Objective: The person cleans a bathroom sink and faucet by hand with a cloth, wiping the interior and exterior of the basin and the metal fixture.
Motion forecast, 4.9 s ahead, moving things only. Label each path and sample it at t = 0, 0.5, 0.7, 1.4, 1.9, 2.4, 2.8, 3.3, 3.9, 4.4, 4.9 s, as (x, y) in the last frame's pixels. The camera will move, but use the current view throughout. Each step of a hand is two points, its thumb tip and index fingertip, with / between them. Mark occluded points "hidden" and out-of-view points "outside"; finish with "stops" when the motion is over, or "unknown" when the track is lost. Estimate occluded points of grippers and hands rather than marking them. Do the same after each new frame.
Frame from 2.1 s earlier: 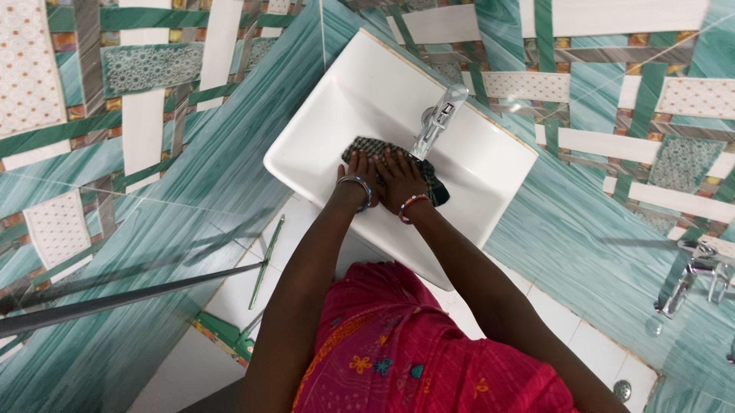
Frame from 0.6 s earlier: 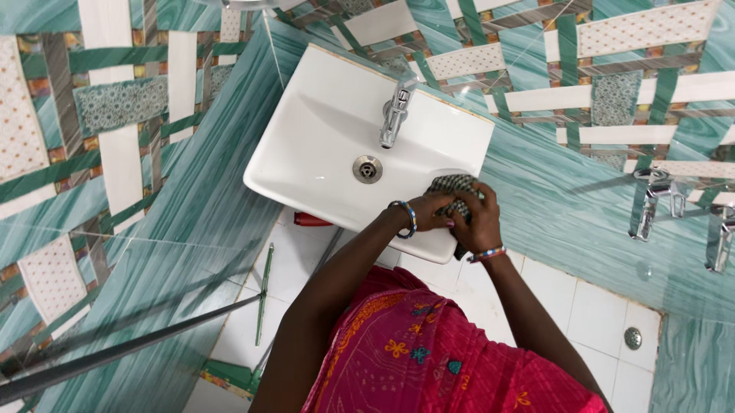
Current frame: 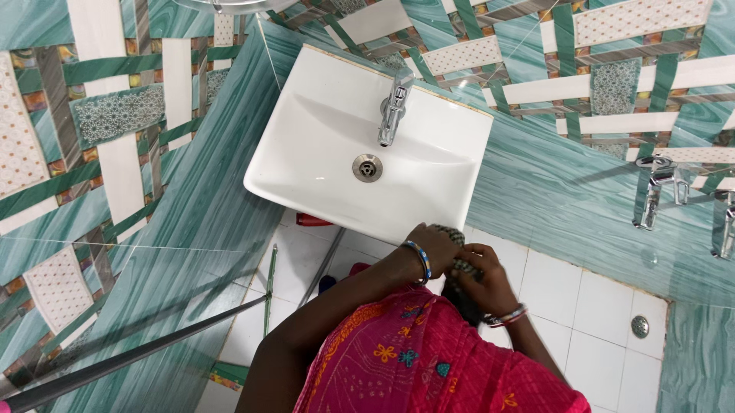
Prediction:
dark green checked cloth: (462, 268) (444, 105) (427, 120) (425, 135) (446, 124) (430, 166) (418, 194) (422, 218) (365, 176) (335, 86) (345, 69)
left hand: (446, 268)/(446, 258) (454, 149)/(460, 119) (433, 152)/(431, 120) (431, 147)/(421, 102) (470, 173)/(470, 118) (459, 211)/(472, 166) (441, 238)/(462, 208) (426, 263)/(456, 245) (353, 165)/(375, 143) (345, 117)/(343, 88) (348, 107)/(354, 73)
right hand: (458, 274)/(458, 253) (455, 145)/(461, 117) (437, 140)/(442, 110) (425, 113)/(426, 90) (461, 143)/(482, 110) (455, 178)/(464, 174) (446, 219)/(456, 221) (444, 254)/(457, 264) (368, 161)/(369, 182) (348, 117)/(356, 92) (338, 101)/(353, 78)

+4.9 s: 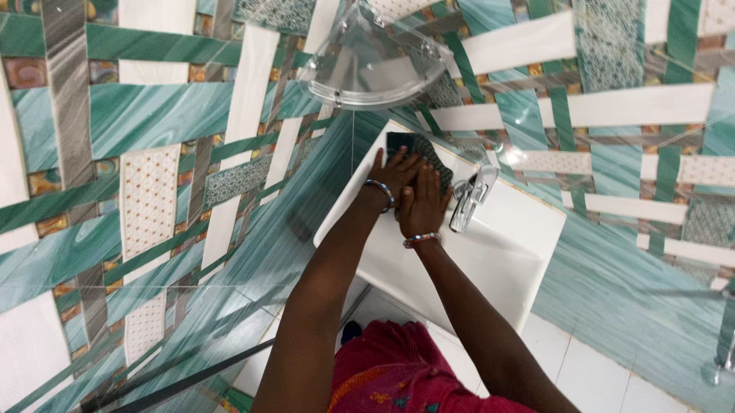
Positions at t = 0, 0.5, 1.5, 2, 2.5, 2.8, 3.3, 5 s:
dark green checked cloth: (418, 155) (436, 149) (379, 198) (340, 222) (329, 251) (367, 281) (445, 324) (512, 256)
left hand: (411, 187)/(423, 157) (435, 178)/(448, 155) (364, 206)/(359, 168) (341, 245)/(321, 210) (362, 278)/(342, 256) (400, 309)/(385, 288) (446, 356)/(444, 332) (496, 256)/(501, 241)
right hand: (407, 188)/(425, 166) (414, 179)/(438, 157) (354, 213)/(355, 183) (332, 263)/(326, 225) (362, 284)/(349, 255) (404, 316)/(389, 287) (460, 369)/(451, 331) (519, 256)/(533, 250)

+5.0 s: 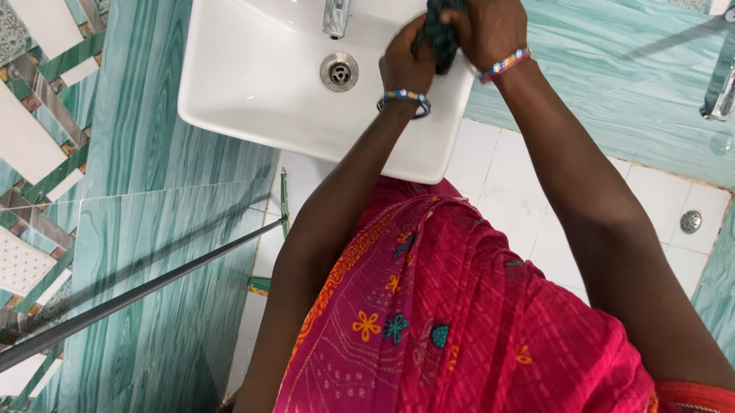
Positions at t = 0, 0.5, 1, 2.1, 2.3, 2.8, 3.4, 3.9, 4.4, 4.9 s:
dark green checked cloth: (442, 32) outside outside outside outside (454, 6) outside outside (332, 20) (401, 58)
left hand: (425, 41)/(425, 16) (422, 32)/outside (428, 45)/outside (445, 73)/(432, 19) (467, 82)/(465, 20) (443, 94)/(436, 29) (347, 67)/(333, 9) (256, 40)/outside (312, 82)/(292, 35) (376, 99)/(363, 58)
right hand: (449, 27)/(464, 9) (460, 5)/outside (435, 6)/outside (449, 48)/(441, 2) (475, 58)/(478, 8) (444, 66)/(450, 9) (356, 54)/(344, 4) (271, 26)/outside (317, 68)/(306, 43) (382, 92)/(374, 71)

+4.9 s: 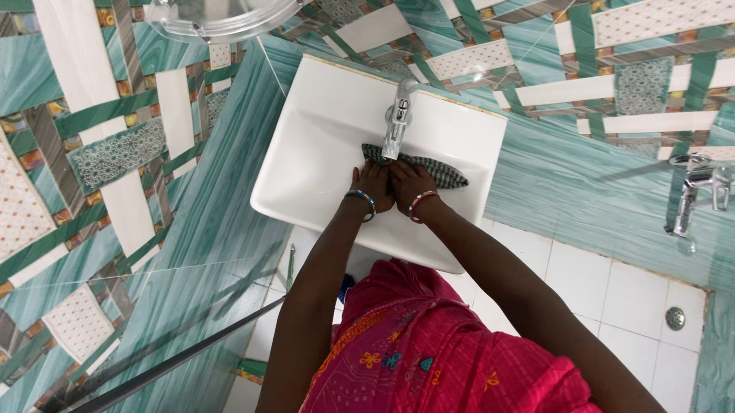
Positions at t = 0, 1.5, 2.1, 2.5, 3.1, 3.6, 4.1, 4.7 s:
dark green checked cloth: (416, 168) (456, 228) (385, 227) (289, 201) (261, 243) (264, 165) (275, 152) (253, 187)
left hand: (392, 197)/(384, 163) (445, 263)/(451, 238) (373, 254)/(385, 227) (286, 225)/(287, 197) (257, 264)/(252, 239) (251, 180)/(249, 140) (271, 178)/(265, 157) (270, 219)/(257, 198)
right hand: (398, 192)/(393, 175) (453, 264)/(455, 243) (379, 256)/(384, 234) (292, 229)/(292, 207) (275, 256)/(255, 241) (267, 181)/(259, 149) (283, 175)/(277, 153) (271, 211)/(263, 196)

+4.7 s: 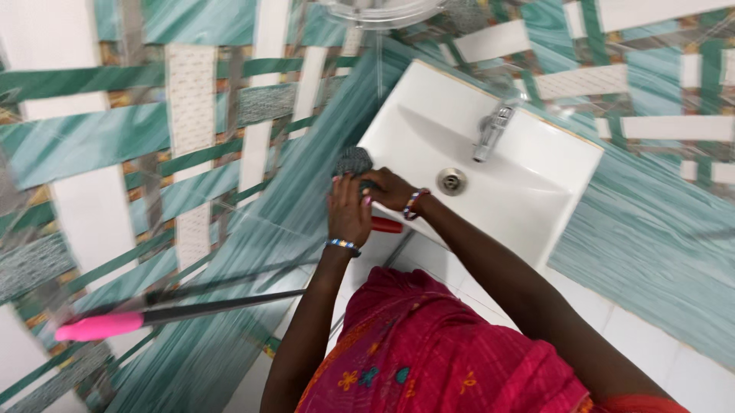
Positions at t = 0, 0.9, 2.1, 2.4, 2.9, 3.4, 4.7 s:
dark green checked cloth: (356, 168) (419, 225) (441, 187) (431, 175) (467, 184) (505, 192) (522, 254)
left hand: (368, 198)/(359, 178) (468, 268)/(436, 227) (452, 215)/(445, 191) (443, 203)/(426, 171) (483, 216)/(483, 184) (526, 215)/(515, 178) (518, 290)/(532, 264)
right hand: (366, 193)/(359, 179) (447, 245)/(441, 230) (451, 191)/(453, 181) (446, 182)/(444, 171) (489, 200)/(492, 194) (546, 201)/(537, 184) (539, 289)/(538, 261)

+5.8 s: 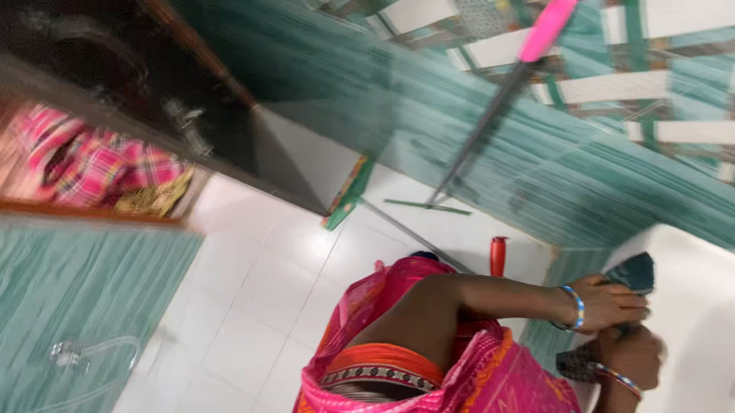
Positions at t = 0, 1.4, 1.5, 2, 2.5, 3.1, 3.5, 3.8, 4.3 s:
dark green checked cloth: (622, 301) (693, 298) (695, 300) (713, 334) (684, 341) (607, 343) (594, 341) (604, 357) (606, 379)
left hand: (608, 325)/(640, 318) (705, 295)/(693, 279) (698, 286)/(683, 273) outside/(715, 315) (708, 300)/(665, 296) (571, 283)/(572, 274) (642, 332)/(636, 303) (596, 375)/(593, 343) (555, 362)/(585, 360)
right hand: (607, 327)/(623, 337) (702, 316)/(711, 310) (693, 319)/(702, 311) (726, 365)/outside outside (606, 390)/(607, 373) (571, 323)/(610, 310) (548, 369)/(577, 354) (553, 371)/(590, 370)

